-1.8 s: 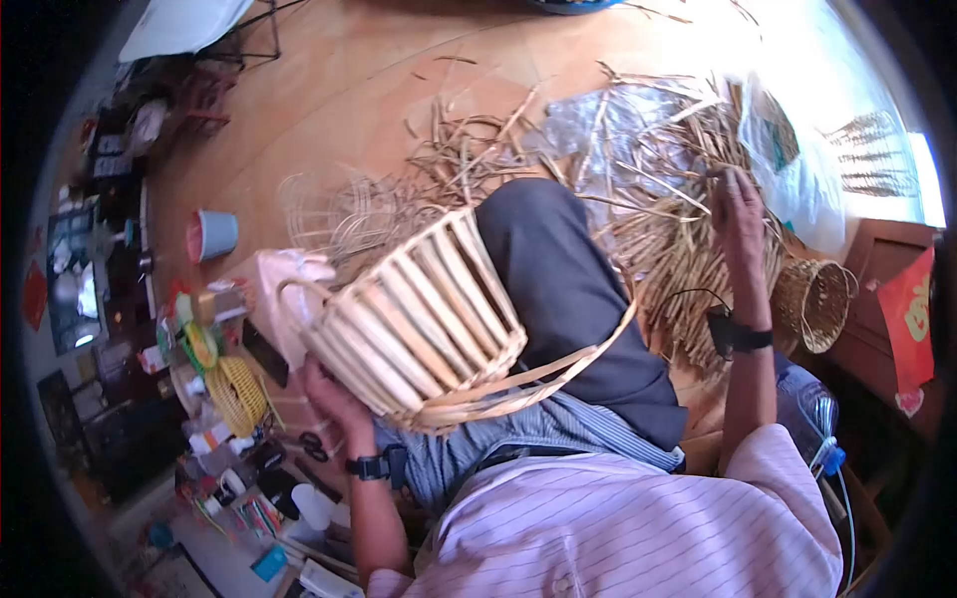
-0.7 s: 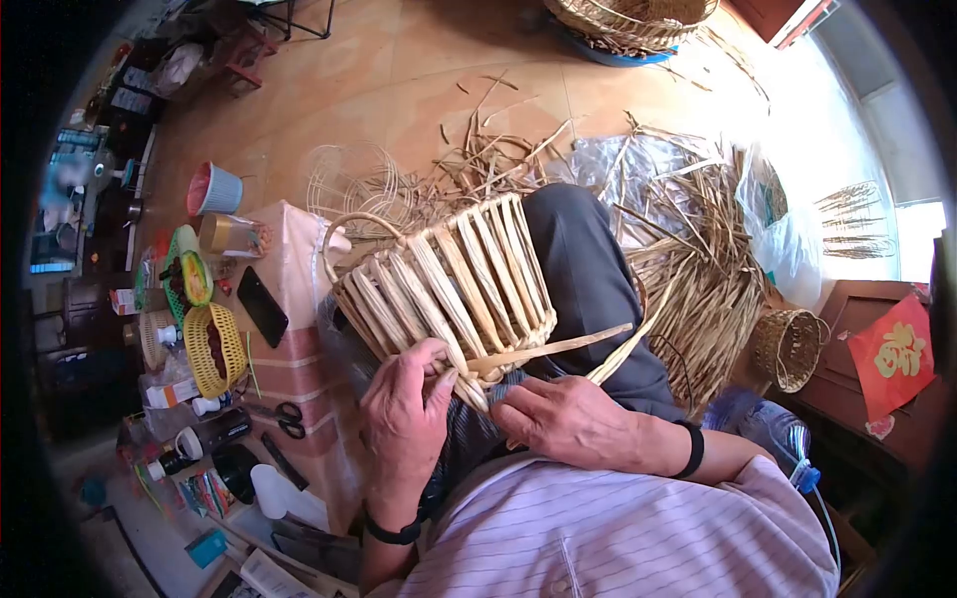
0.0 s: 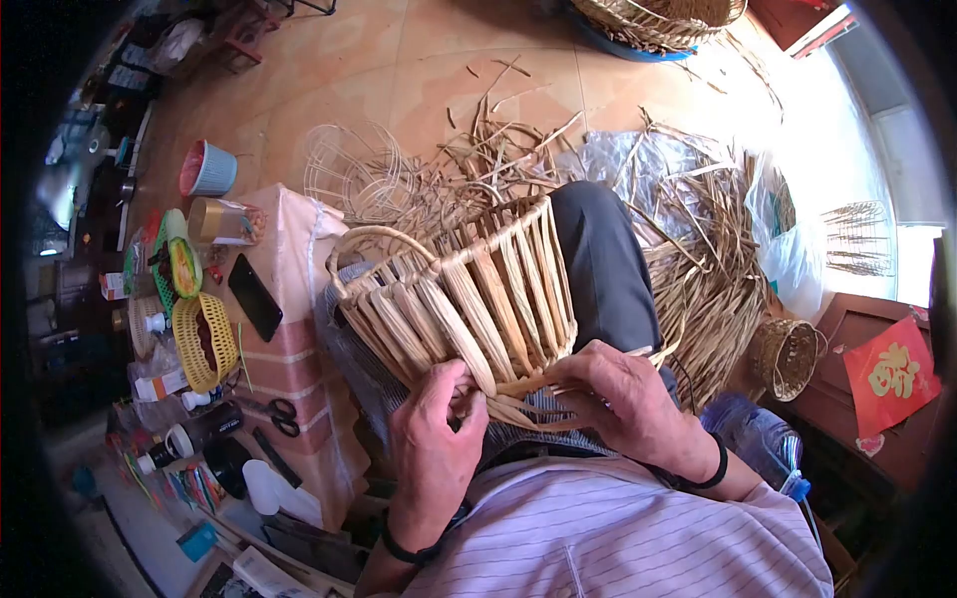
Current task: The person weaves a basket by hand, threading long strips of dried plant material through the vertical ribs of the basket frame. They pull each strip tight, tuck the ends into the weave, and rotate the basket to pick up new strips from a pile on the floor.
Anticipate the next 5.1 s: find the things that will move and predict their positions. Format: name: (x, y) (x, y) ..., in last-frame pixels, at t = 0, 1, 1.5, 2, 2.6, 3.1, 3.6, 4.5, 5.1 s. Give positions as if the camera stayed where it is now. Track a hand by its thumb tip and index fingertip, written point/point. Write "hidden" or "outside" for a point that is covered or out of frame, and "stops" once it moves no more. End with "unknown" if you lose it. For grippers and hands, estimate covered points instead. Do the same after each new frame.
small ribbed straw basket with handles: (461, 306) (444, 296) (436, 309) (443, 319) (439, 319) (440, 323) (447, 322) (458, 317) (448, 318)
left hand: (478, 394)/(468, 366) (473, 391)/(476, 370) (480, 388)/(473, 363) (483, 396)/(474, 378) (472, 402)/(472, 385) (481, 404)/(477, 393) (492, 395)/(487, 370) (476, 393)/(486, 368) (505, 401)/(488, 382)
right hand: (563, 403)/(555, 372) (503, 403)/(502, 378) (493, 408)/(499, 386) (497, 414)/(505, 389) (494, 415)/(492, 400) (534, 432)/(520, 414) (548, 404)/(555, 386) (535, 441)/(541, 415) (557, 356)/(562, 332)

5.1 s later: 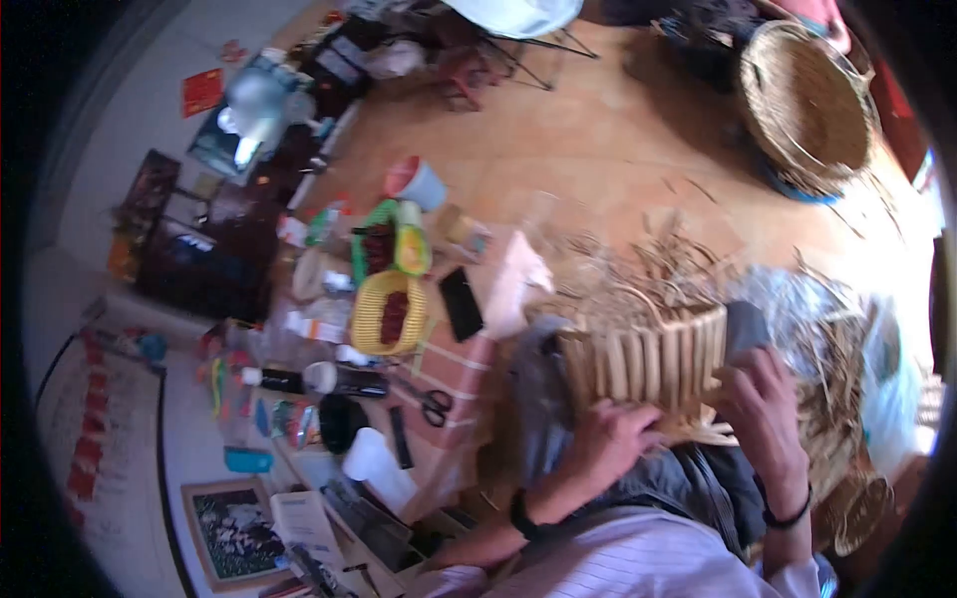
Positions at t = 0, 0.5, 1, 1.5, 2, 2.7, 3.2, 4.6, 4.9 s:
small ribbed straw basket with handles: (643, 366) (643, 363) (646, 359) (629, 361) (631, 366) (641, 368) (644, 368) (649, 367) (659, 356)
dried plant strip: hidden (725, 405) (726, 371) (683, 312) (648, 322) (649, 349) (679, 372) (696, 383) (638, 362)
left hand: (658, 439)/(653, 420) (649, 426)/(651, 414) (658, 456)/(662, 411) (644, 444)/(653, 413) (654, 444)/(654, 432) (657, 449)/(659, 429) (658, 448)/(665, 414) (629, 426)/(646, 412) (638, 423)/(653, 406)
right hand: (712, 405)/(723, 383) (668, 429)/(669, 412) (716, 377)/(705, 371) (670, 374)/(667, 353) (657, 380)/(663, 361) (674, 421)/(686, 384) (736, 402)/(743, 389) (771, 397)/(756, 409) (702, 422)/(711, 385)

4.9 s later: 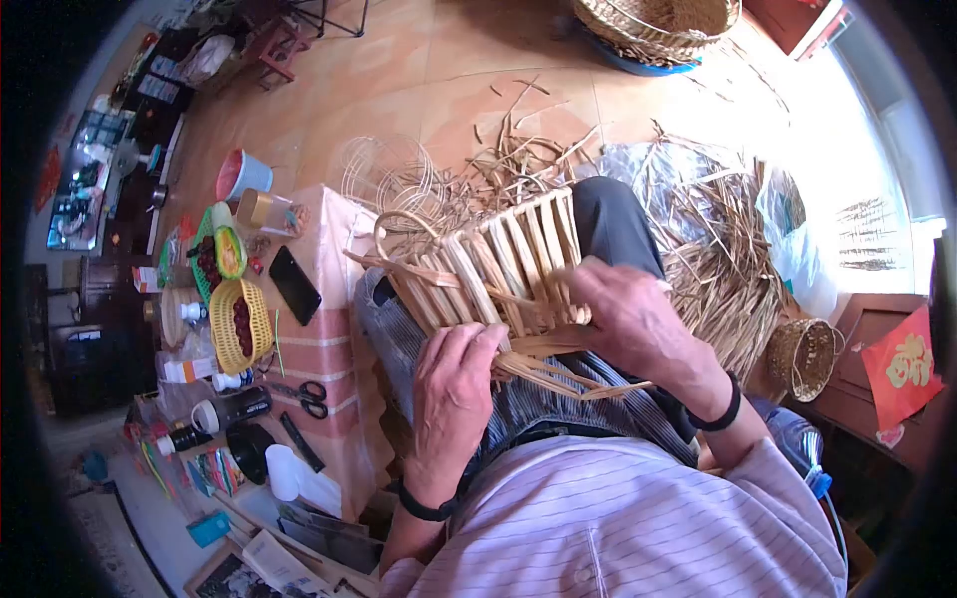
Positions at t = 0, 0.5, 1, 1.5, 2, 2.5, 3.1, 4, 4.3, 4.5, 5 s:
small ribbed straw basket with handles: (486, 269) (484, 283) (484, 282) (480, 275) (467, 287) (456, 291) (470, 281) (479, 287) (478, 285) (477, 280) (483, 273)
dried plant strip: hidden (602, 392) (589, 344) (573, 291) (518, 237) (448, 237) (441, 255) (456, 231) (444, 244) (463, 266) (486, 305)
left hand: (489, 353)/(499, 330) (487, 357)/(498, 332) (513, 387)/(505, 341) (501, 351)/(493, 341) (519, 367)/(489, 314) (504, 361)/(491, 318) (512, 357)/(508, 332) (520, 364)/(508, 334) (520, 359)/(501, 311) (511, 361)/(501, 318) (512, 353)/(500, 327)
right hand: (570, 328)/(565, 283) (719, 274)/(723, 281) (572, 395)/(587, 365) (540, 363)/(549, 321) (499, 277)/(500, 259) (489, 280)/(486, 253) (485, 329)/(458, 268) (567, 341)/(587, 324) (526, 241)/(543, 233) (567, 365)/(568, 339) (581, 295)/(595, 254)

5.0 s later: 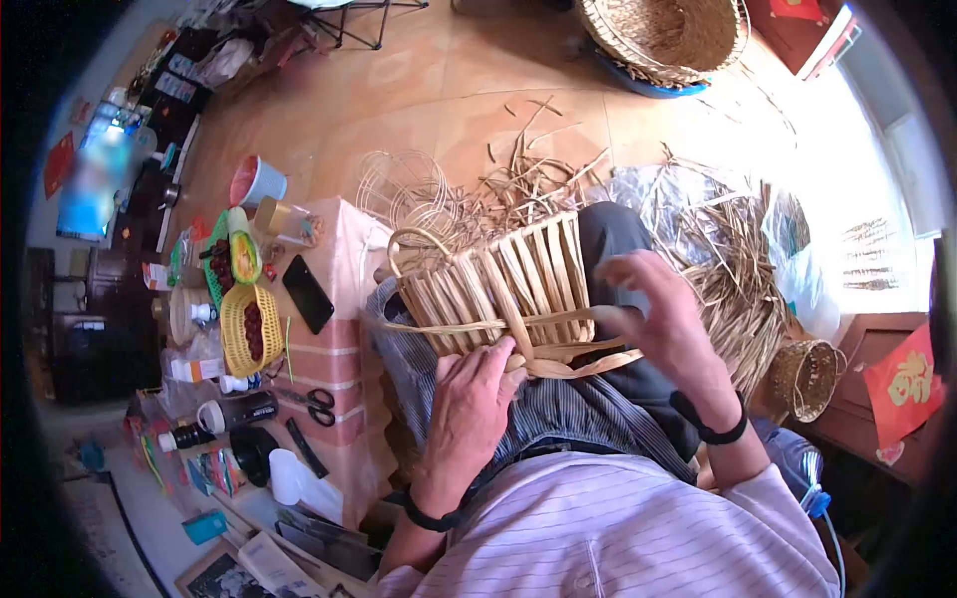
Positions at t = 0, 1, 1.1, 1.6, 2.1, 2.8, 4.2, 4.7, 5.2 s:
small ribbed straw basket with handles: (498, 292) (497, 295) (499, 293) (487, 301) (483, 300) (482, 303) (489, 309) (493, 312) (485, 315)
dried plant strip: (501, 323) (636, 255) (722, 207) hidden hidden hidden hidden hidden hidden
left hand: (523, 370)/(512, 344) (532, 358)/(509, 363) (530, 358)/(509, 363) (519, 365)/(511, 344) (513, 362)/(510, 347) (522, 388)/(521, 336) (488, 397)/(502, 345) (488, 401)/(506, 345) (506, 387)/(505, 365)
right hand: (592, 316)/(606, 277) (725, 223)/(712, 230) (743, 222)/(745, 222) (543, 370)/(532, 338) (527, 378)/(525, 357) (564, 348)/(579, 342) (555, 406)/(565, 391) (562, 400)/(587, 389) (584, 399)/(588, 368)

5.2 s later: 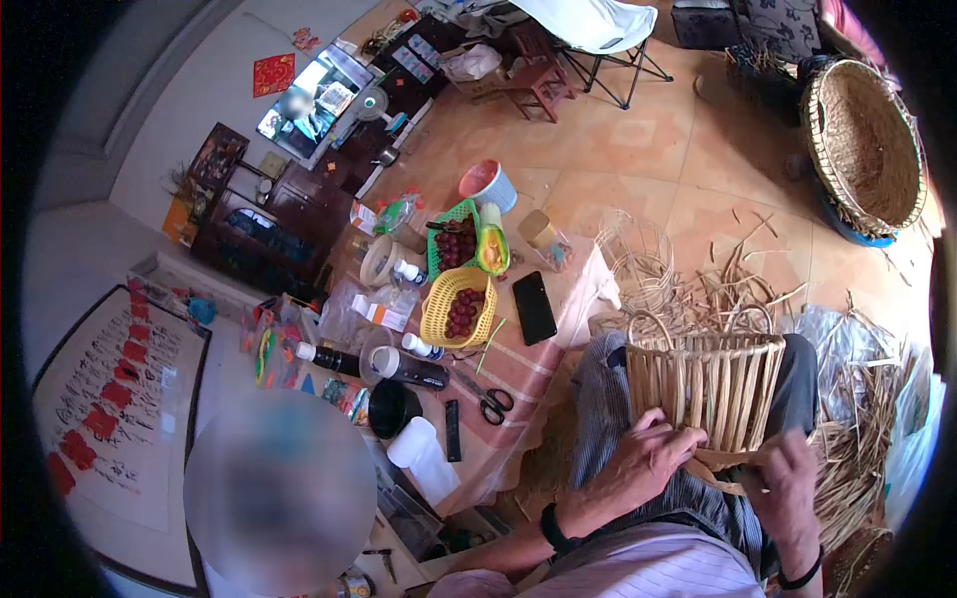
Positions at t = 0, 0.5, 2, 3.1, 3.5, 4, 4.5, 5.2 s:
dried plant strip: hidden (725, 465) (753, 359) (716, 364) (722, 357) (728, 366) (726, 328) (741, 432)
left hand: (689, 454)/(700, 436) (700, 456)/(717, 432) (703, 454)/(708, 433) (701, 452)/(706, 441) (703, 464)/(711, 436) (706, 457)/(713, 416) (692, 465)/(700, 437) (670, 436)/(693, 419)
right hand: (737, 484)/(756, 458) (732, 482)/(745, 477) (727, 405)/(722, 380) (716, 396)/(727, 359) (724, 430)/(733, 401) (744, 413)/(754, 401) (726, 481)/(742, 463) (822, 452)/(804, 474)

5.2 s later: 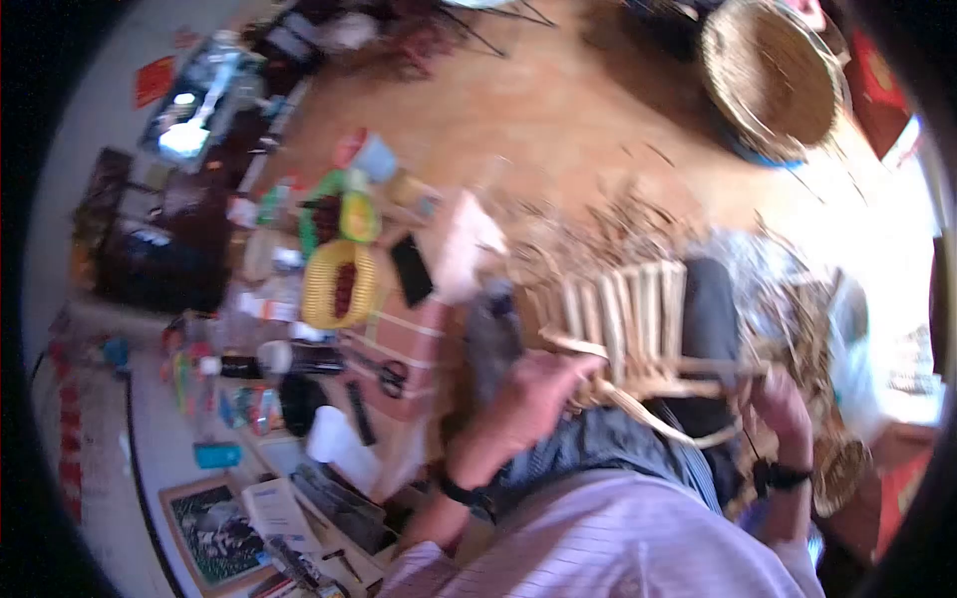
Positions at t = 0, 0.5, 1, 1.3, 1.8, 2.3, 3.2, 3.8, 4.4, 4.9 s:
small ribbed straw basket with handles: (610, 326) (610, 319) (616, 319) (612, 321) (619, 320) (614, 322) (589, 326) (590, 323) (597, 322) (601, 325)
dried plant strip: (658, 363) (678, 361) (677, 376) (760, 334) hidden hidden hidden hidden hidden hidden
dried plant strip: (673, 434) (679, 426) (682, 429) (682, 429) (665, 413) (699, 329) (655, 263) (630, 286) (618, 299) (620, 302)
left hand: (574, 381)/(596, 360) (602, 382)/(623, 360) (607, 379)/(622, 361) (610, 378)/(616, 368) (600, 383)/(621, 367) (619, 390)/(620, 369) (619, 411)/(620, 356) (611, 401)/(619, 379) stops
right hand: (756, 374)/(741, 398) (755, 360)/(746, 369) (717, 395)/(728, 396) (774, 359)/(777, 366) (674, 431)/(685, 425) (715, 316)/(731, 306) (629, 315)/(624, 296) (622, 337)/(630, 314) (628, 364)/(640, 337) (664, 398)/(678, 379)

